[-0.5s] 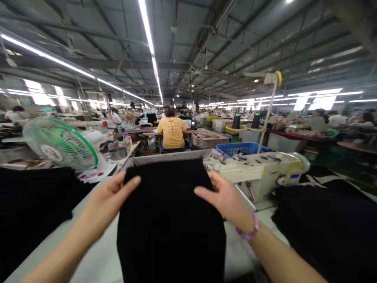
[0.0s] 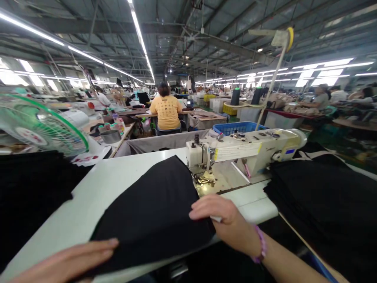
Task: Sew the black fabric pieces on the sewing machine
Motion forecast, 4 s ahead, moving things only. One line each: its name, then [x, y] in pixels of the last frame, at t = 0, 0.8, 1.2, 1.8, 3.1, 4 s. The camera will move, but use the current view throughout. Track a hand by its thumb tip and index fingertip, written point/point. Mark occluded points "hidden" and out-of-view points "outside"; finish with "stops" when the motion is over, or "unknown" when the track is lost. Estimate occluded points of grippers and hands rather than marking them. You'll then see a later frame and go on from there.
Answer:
black fabric piece: [156, 216] [159, 216] [162, 224] [175, 220] [161, 219] [184, 215]
right hand: [201, 218]/[190, 223] [185, 196]/[181, 195] [186, 187]/[186, 191] [205, 190]/[205, 187] [201, 229]/[204, 225] [220, 229]/[212, 230]

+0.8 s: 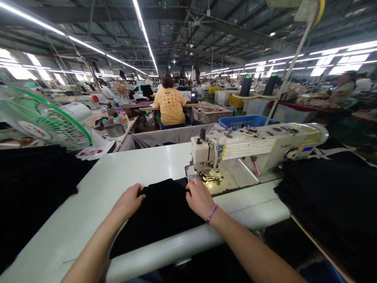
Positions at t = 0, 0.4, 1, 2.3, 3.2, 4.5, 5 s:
black fabric piece: [162, 214] [165, 225] [179, 223] [163, 222] [188, 214] [178, 172] [169, 181]
left hand: [145, 194]/[143, 194] [141, 203]/[138, 199] [133, 206]/[133, 205] [169, 166]/[165, 164] [196, 175]/[196, 174] [199, 184]/[203, 183] [194, 190]/[193, 185]
right hand: [189, 194]/[185, 193] [190, 186]/[190, 189] [212, 191]/[211, 187] [207, 234]/[210, 229] [226, 232]/[218, 232] [207, 187]/[203, 187] [208, 202]/[201, 196]

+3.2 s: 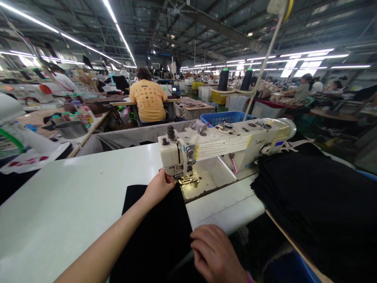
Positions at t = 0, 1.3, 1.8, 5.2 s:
black fabric piece: [156, 232] [146, 181] [134, 193] hidden
left hand: [171, 180]/[171, 179] [172, 192]/[178, 189] [166, 199]/[166, 193] unknown
right hand: [201, 247]/[191, 250] [181, 194]/[178, 194] [181, 212]/[173, 207] [166, 227]/[156, 219]

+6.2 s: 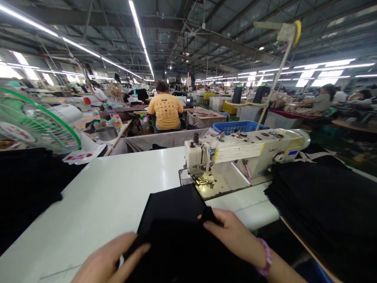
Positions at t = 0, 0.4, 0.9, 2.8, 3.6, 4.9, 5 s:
black fabric piece: [177, 240] [171, 221] [172, 239] [166, 222] [180, 224] [173, 193] [172, 188]
left hand: [146, 235]/[143, 237] [155, 199]/[154, 199] [145, 208]/[148, 203] unknown
right hand: [203, 223]/[198, 225] [194, 201]/[192, 198] [196, 191]/[197, 196] [205, 204]/[208, 199] [220, 241]/[212, 242] [206, 208]/[203, 209] [204, 202]/[201, 203]

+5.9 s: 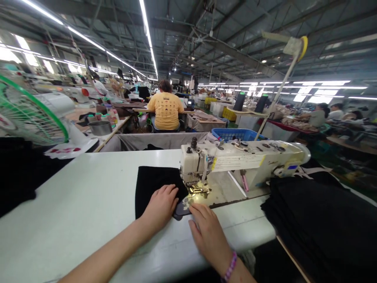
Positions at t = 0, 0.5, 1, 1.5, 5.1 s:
black fabric piece: [157, 187] [148, 227] [146, 233] [150, 226] hidden
left hand: [176, 198]/[180, 193] [176, 183]/[172, 182] [160, 177]/[159, 179] [152, 177]/[149, 177] unknown
right hand: [193, 222]/[186, 210] [189, 230]/[180, 222] [182, 209]/[184, 214] [190, 209]/[189, 213] unknown

